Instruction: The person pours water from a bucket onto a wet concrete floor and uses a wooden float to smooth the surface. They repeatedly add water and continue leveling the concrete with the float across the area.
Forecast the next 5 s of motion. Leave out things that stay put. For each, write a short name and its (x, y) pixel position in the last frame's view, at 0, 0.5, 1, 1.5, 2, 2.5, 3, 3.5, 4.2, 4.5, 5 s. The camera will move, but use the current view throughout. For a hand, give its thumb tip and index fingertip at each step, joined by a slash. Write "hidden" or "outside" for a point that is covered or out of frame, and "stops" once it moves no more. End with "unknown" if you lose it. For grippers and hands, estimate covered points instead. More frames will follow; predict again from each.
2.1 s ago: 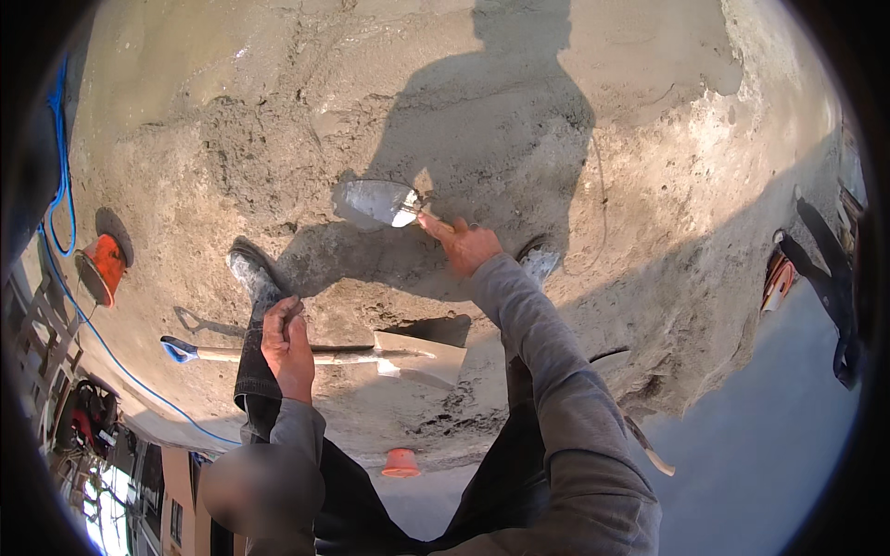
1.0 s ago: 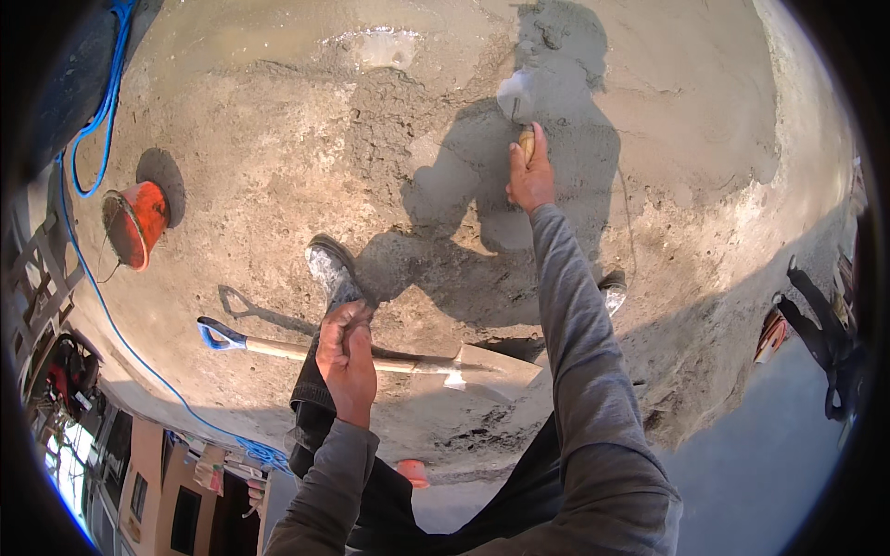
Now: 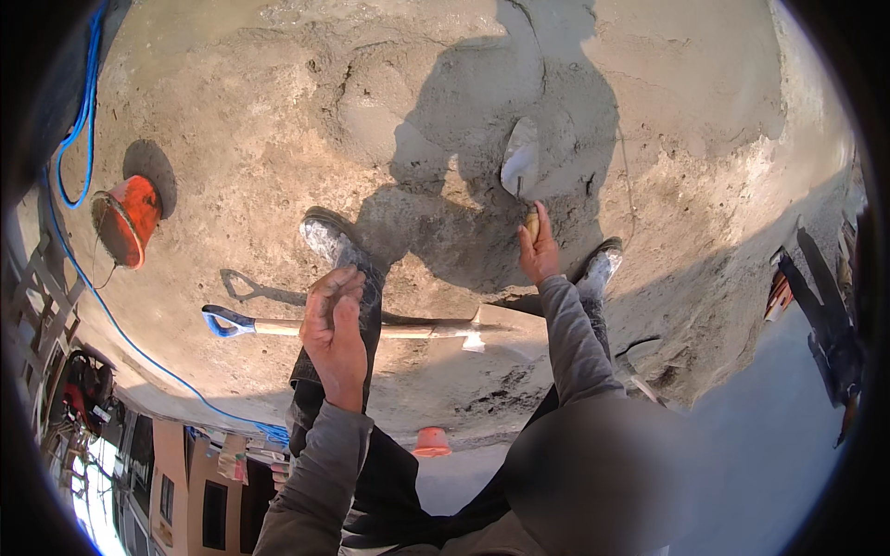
metal trowel with wooden handle: (521, 174) (597, 185) (397, 123) (467, 29) (437, 167) (571, 192) (491, 251) (666, 354) (422, 342) (314, 406) (293, 444)
left hand: (343, 294)/(347, 270) (366, 309)/(366, 288) (323, 301)/(321, 281) (285, 297)/(286, 276) (311, 295)/(312, 276) (327, 303)/(329, 287) (384, 325)/(376, 306) (218, 426)/(210, 413) (135, 405)/(138, 394) unknown
right hand: (517, 226)/(533, 198) (575, 221)/(591, 205) (418, 167)/(417, 134) (458, 70)/(466, 40) (446, 198)/(436, 167) (568, 241)/(582, 220) (523, 306)/(532, 286) (644, 430)/(653, 424) (382, 476)/(407, 462) (291, 481)/(292, 473) (275, 485)/(276, 476)

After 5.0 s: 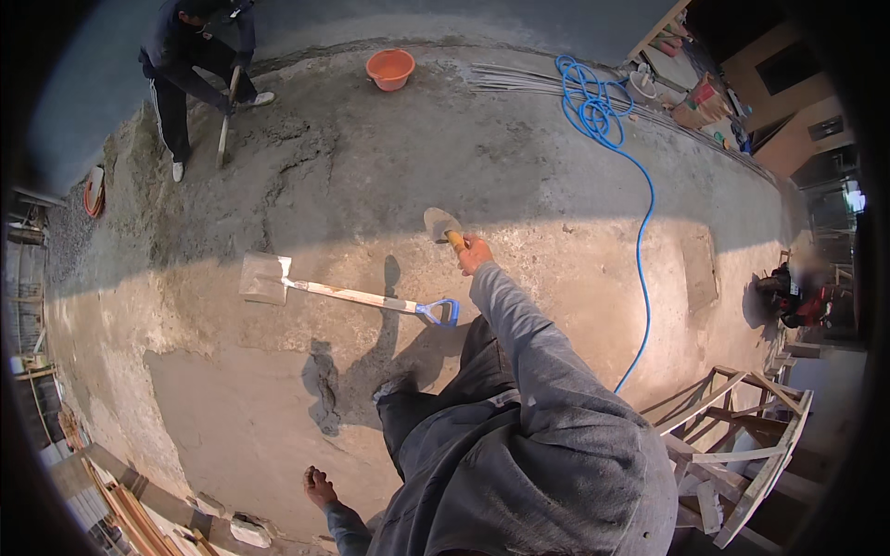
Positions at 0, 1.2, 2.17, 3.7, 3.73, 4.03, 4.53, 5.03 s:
metal trowel with wooden handle: (446, 231) (565, 127) hidden hidden hidden hidden hidden hidden
left hand: (316, 476)/(314, 471) (576, 111)/(569, 109) (708, 112)/(704, 108) (712, 53)/(709, 52) (712, 52)/(709, 51) (707, 48)/(704, 47) (677, 6)/(674, 5) outside
right hand: (453, 247)/(462, 238) (644, 290)/(646, 291) (737, 215)/(735, 221) (742, 106)/(740, 108) (742, 104)/(741, 106) (733, 65)/(732, 67) (713, 42)/(712, 43) (691, 12)/(691, 13)

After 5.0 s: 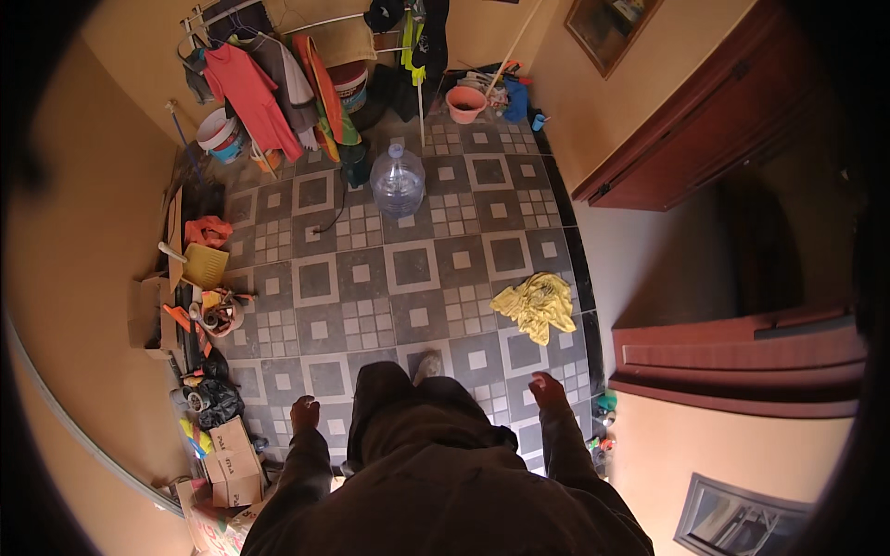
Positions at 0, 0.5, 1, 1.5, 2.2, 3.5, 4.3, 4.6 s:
long wooden float: hidden hidden (489, 49) (482, 64) (491, 2) outside outside outside
left hand: (316, 404)/(313, 398) (357, 233)/(355, 234) (364, 193)/(359, 200) (441, 109)/(440, 116) (472, 135)/(465, 142) (398, 491)/(388, 497) outside outside
right hand: (531, 385)/(534, 375) (524, 194)/(530, 180) (489, 92)/(493, 91) (472, 78)/(471, 77) (506, 29)/(494, 20) (305, 511)/(292, 513) outside outside

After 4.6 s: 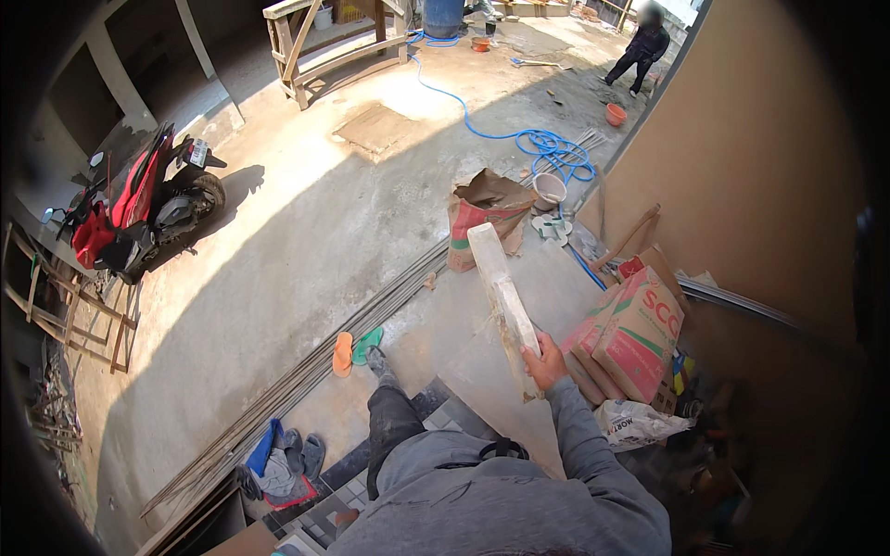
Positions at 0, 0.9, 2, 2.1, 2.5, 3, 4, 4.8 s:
long wooden float: (506, 309) (452, 130) (519, 47) (520, 44) (517, 24) (510, 9) outside outside
left hand: (345, 494)/(339, 497) (321, 167)/(318, 175) (430, 59)/(425, 65) (436, 63)/(432, 68) (464, 43)/(460, 47) (460, 2)/(457, 2) outside outside
right hand: (523, 349)/(528, 344) (456, 151)/(465, 159) (527, 55)/(526, 57) (525, 52)/(525, 55) (523, 32)/(521, 34) (513, 16)/(514, 17) outside outside

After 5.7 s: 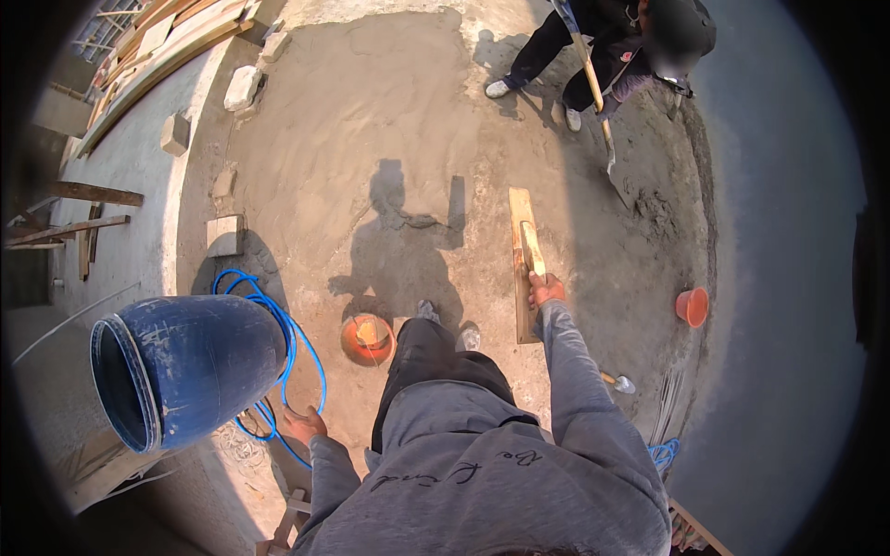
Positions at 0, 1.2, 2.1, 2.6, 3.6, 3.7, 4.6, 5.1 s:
long wooden float: (527, 264) (479, 159) (434, 185) (481, 138) (442, 126) (436, 134) (438, 81) (455, 54)
left hand: (303, 409)/(278, 405) (436, 161)/(421, 152) (393, 140)/(384, 136) (374, 140)/(364, 140) (423, 101)/(408, 106) (430, 96)/(412, 101) (397, 143)/(384, 147) (405, 121)/(394, 128)
right hand: (529, 275)/(534, 281) (477, 172)/(481, 171) (435, 190)/(437, 198) (485, 133)/(482, 141) (449, 127)/(454, 129) (443, 130)/(448, 133) (440, 78)/(443, 78) (455, 52)/(456, 56)

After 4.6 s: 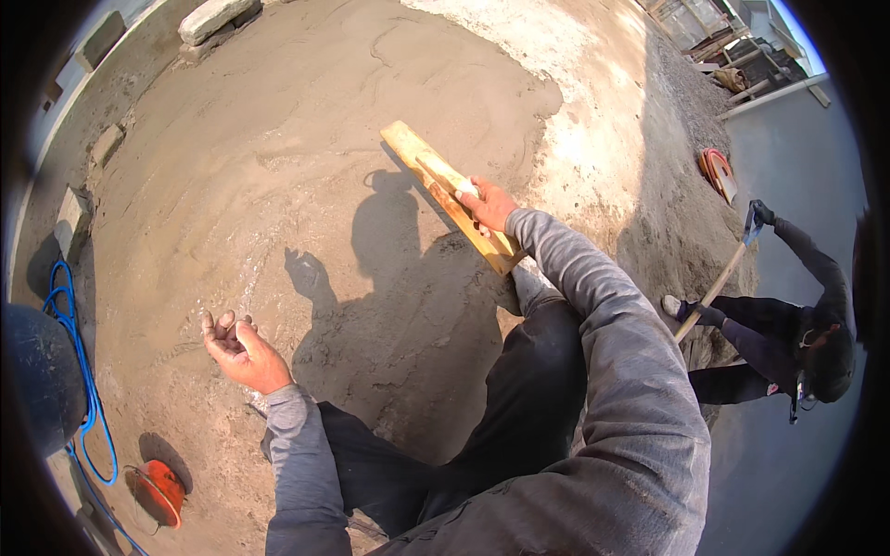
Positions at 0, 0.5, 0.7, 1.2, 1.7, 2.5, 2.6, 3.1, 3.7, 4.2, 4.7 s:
long wooden float: (452, 195) (522, 153) (484, 145) (525, 104) (514, 88) (558, 115) (542, 103) (397, 113) (421, 68) (351, 187) (436, 89)
left hand: (238, 325)/(211, 314) (294, 271)/(261, 276) (348, 190)/(316, 186) (214, 416)/(195, 438) (303, 555)/outside (290, 520)/(264, 539) outside outside outside outside (376, 549)/outside
right hand: (459, 194)/(468, 193) (526, 150)/(522, 156) (490, 148)/(487, 148) (529, 99)/(525, 107) (515, 81)/(514, 89) (562, 108)/(561, 114) (550, 92)/(545, 99) (401, 109)/(399, 114) (422, 57)/(422, 66) (361, 182)/(347, 183) (446, 96)/(445, 80)

